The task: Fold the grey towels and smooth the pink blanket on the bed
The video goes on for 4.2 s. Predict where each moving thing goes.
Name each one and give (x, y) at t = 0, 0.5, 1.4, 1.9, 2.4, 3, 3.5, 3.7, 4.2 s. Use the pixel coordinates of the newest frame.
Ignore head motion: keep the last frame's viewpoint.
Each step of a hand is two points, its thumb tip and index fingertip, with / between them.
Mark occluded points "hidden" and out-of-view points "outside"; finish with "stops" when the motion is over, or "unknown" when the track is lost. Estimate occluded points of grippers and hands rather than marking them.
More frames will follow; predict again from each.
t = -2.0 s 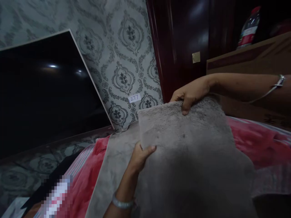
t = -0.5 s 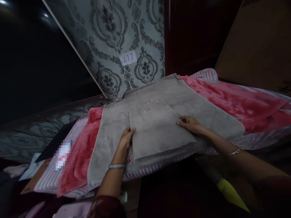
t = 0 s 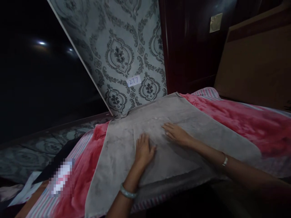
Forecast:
small folded grey towel: (165, 150) (165, 150) (165, 150) (165, 150) (165, 150) (162, 146) (160, 141) (160, 144) (162, 149)
left hand: (154, 147)/(149, 136) (168, 157)/(164, 143) (151, 130)/(146, 125) (145, 132)/(141, 127) (141, 150)/(137, 143) (153, 170)/(150, 164) (155, 161)/(150, 151) (159, 165)/(154, 154) (136, 170)/(139, 167)
right hand: (166, 133)/(161, 127) (152, 130)/(148, 125) (153, 127)/(151, 123) (155, 127)/(153, 123) (178, 141)/(175, 133) (183, 146)/(180, 136) (198, 163)/(196, 165) (188, 161)/(179, 163) (180, 157)/(179, 154)

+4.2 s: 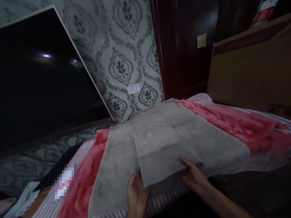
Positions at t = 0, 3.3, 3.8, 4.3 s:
small folded grey towel: (161, 151) (155, 146) (166, 125) (280, 150)
right hand: (178, 157)/(177, 154) (170, 137)/(167, 137) (177, 140)/(171, 132) unknown

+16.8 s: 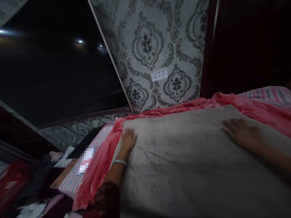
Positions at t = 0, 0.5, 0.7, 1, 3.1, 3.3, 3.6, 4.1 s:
large grey towel: (191, 163) (191, 163) (191, 163) (191, 163) (204, 167) (204, 167) (199, 167) (183, 163)
left hand: (137, 135)/(134, 131) (135, 128)/(134, 123) (127, 129)/(126, 125) (133, 125)/(131, 124) (109, 167)/(110, 170) (110, 168)/(111, 171) (109, 168)/(108, 170) (108, 166)/(110, 169)

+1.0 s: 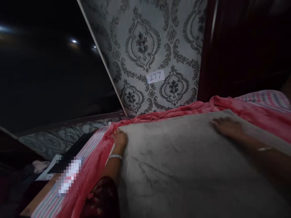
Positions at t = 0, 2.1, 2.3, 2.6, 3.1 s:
large grey towel: (189, 163) (210, 184) (210, 184) (204, 183) (184, 175)
left hand: (128, 131)/(125, 129) (97, 184)/(99, 188) (98, 185)/(100, 188) (97, 186)/(97, 187) (97, 182)/(98, 186)
right hand: (209, 120)/(208, 120) outside outside outside unknown

